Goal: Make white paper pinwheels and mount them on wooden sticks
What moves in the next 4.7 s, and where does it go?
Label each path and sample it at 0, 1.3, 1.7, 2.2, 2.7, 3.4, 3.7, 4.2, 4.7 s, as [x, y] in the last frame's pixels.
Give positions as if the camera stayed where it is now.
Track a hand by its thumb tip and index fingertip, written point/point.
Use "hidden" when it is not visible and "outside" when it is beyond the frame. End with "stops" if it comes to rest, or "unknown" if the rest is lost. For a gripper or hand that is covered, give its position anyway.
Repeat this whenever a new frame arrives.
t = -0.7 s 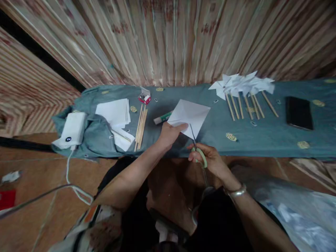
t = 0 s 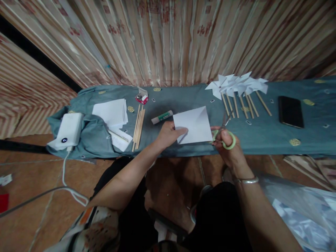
white paper square with diagonal slits: [193, 125] [183, 113] stops
green-handled scissors: [223, 129] [202, 142] [196, 147] stops
left hand: [187, 131]/[186, 130] [183, 115]/[181, 116] stops
right hand: [220, 131]/[211, 129] [201, 146]/[192, 142] [193, 154]/[186, 149] [194, 154]/[187, 150] [193, 153]/[187, 149] [193, 153]/[187, 150] [193, 153]/[187, 150] [192, 154]/[187, 150] [190, 154]/[188, 150]

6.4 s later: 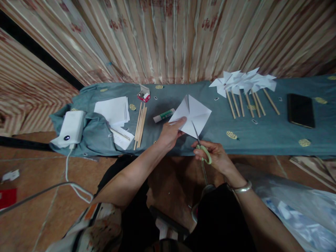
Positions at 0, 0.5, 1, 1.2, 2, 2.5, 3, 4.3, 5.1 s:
white paper square with diagonal slits: [191, 116] [190, 115] [189, 117] [194, 126] [199, 124] [194, 120] [183, 109] [188, 114] [187, 113]
green-handled scissors: [200, 144] [199, 147] [220, 141] [234, 131] [222, 129] [214, 128] [201, 141] [197, 145] [196, 144]
left hand: [189, 117]/[187, 120] [188, 116]/[186, 118] [187, 118]/[184, 119] [192, 126]/[190, 126] [190, 118]/[196, 123] [199, 128]/[193, 124] [188, 115]/[183, 110] [191, 121]/[186, 112] [190, 121]/[185, 114]
right hand: [192, 152]/[192, 149] [192, 153]/[191, 152] [212, 144]/[209, 142] [221, 134]/[221, 130] [207, 132]/[211, 131] [199, 131]/[204, 128] [194, 146]/[190, 142] [192, 149]/[188, 149] [189, 152]/[188, 150]

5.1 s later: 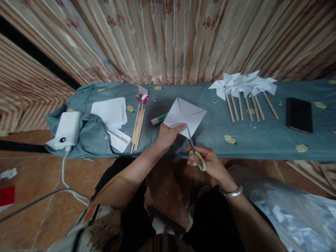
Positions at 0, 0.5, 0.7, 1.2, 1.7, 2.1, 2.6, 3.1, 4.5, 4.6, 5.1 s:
green-handled scissors: [193, 150] [194, 150] [193, 149] [195, 149] [194, 148] [193, 147] [193, 146] [197, 153] [213, 127] [213, 125] [216, 127]
green and white glue stick: [161, 118] [161, 118] [161, 118] [161, 118] [161, 118] [161, 118] [161, 118] [161, 118] [163, 115] [162, 114] [185, 124]
translucent white glue stick cap: [155, 122] [155, 122] [155, 122] [155, 122] [155, 122] [155, 122] [155, 122] [155, 122] [155, 120] [154, 120] [173, 130]
left hand: [188, 126]/[183, 118] [188, 126]/[183, 116] [187, 126]/[184, 116] [188, 129]/[185, 122] [188, 128]/[184, 119] [187, 129]/[183, 123] [188, 130]/[183, 120] [188, 125]/[184, 113] [159, 122]/[160, 116] [158, 120]/[160, 116] [182, 130]/[182, 127]
right hand: [186, 158]/[185, 155] [186, 158]/[186, 154] [186, 158]/[187, 154] [186, 156]/[187, 153] [185, 154]/[186, 152] [185, 154]/[186, 152] [185, 153]/[187, 153] [189, 162]/[190, 157] [212, 128]/[215, 125] [209, 127]/[211, 124] [185, 126]/[184, 129]

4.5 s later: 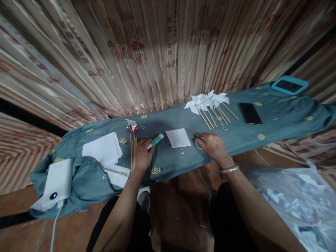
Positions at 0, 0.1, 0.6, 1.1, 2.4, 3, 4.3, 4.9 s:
green and white glue stick: [156, 141] [156, 140] [178, 147] [182, 142] [182, 132] [180, 132] stops
translucent white glue stick cap: [149, 146] [149, 146] [168, 152] [155, 150] [159, 148] stops
left hand: [153, 147]/[153, 141] [152, 145]/[153, 141] [176, 150]/[175, 147] [158, 151]/[162, 145] [181, 152]/[181, 146] stops
right hand: [198, 140]/[199, 137] [195, 140]/[196, 137] [177, 147]/[177, 149] [185, 136]/[185, 142] [178, 137]/[183, 136] [176, 137]/[181, 136] [175, 139]/[181, 139] [176, 140]/[181, 139]

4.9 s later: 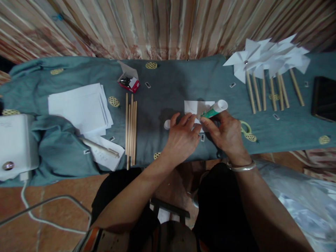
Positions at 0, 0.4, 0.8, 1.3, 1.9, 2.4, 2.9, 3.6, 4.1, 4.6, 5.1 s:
green and white glue stick: [213, 111] [223, 107] [216, 107] [212, 106] [215, 108] [215, 110] [214, 111] [212, 111] [210, 110] [209, 107] [231, 103]
right hand: [201, 118]/[206, 118] [209, 113]/[209, 112] [203, 114]/[207, 114] [200, 115]/[205, 113] [203, 116]/[207, 114] [202, 118]/[207, 117] [202, 118]/[206, 118] [200, 118]/[204, 118] [198, 118]/[203, 116] [198, 115]/[203, 114] [214, 110]/[218, 109]

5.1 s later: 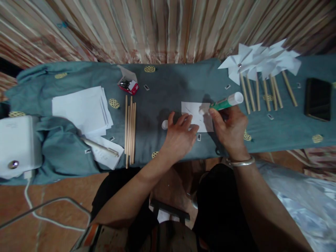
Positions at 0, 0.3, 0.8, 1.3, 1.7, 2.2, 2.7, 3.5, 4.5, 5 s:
white paper square with diagonal slits: [197, 117] [197, 117] [197, 117] [195, 116] [196, 112] [193, 122] [191, 121] [194, 122] [197, 122] [199, 121]
green and white glue stick: [225, 104] [233, 107] [217, 106] [219, 105] [229, 105] [223, 116] [232, 116] [219, 119] [226, 122] [227, 123]
left hand: [195, 134]/[197, 129] [195, 136]/[197, 128] [196, 130]/[197, 124] [174, 129]/[176, 120] [179, 132]/[177, 109] [191, 131]/[202, 120] [193, 128]/[197, 116] [199, 125]/[198, 115] [202, 125]/[200, 115] [202, 124]/[199, 114]
right hand: [209, 110]/[213, 110] [218, 110]/[218, 110] [204, 111]/[207, 111] [205, 110]/[207, 113] [215, 108]/[218, 111] [217, 116]/[216, 119] [221, 119]/[220, 122] [220, 116]/[214, 124] [219, 121]/[217, 125] [232, 120]/[229, 124]

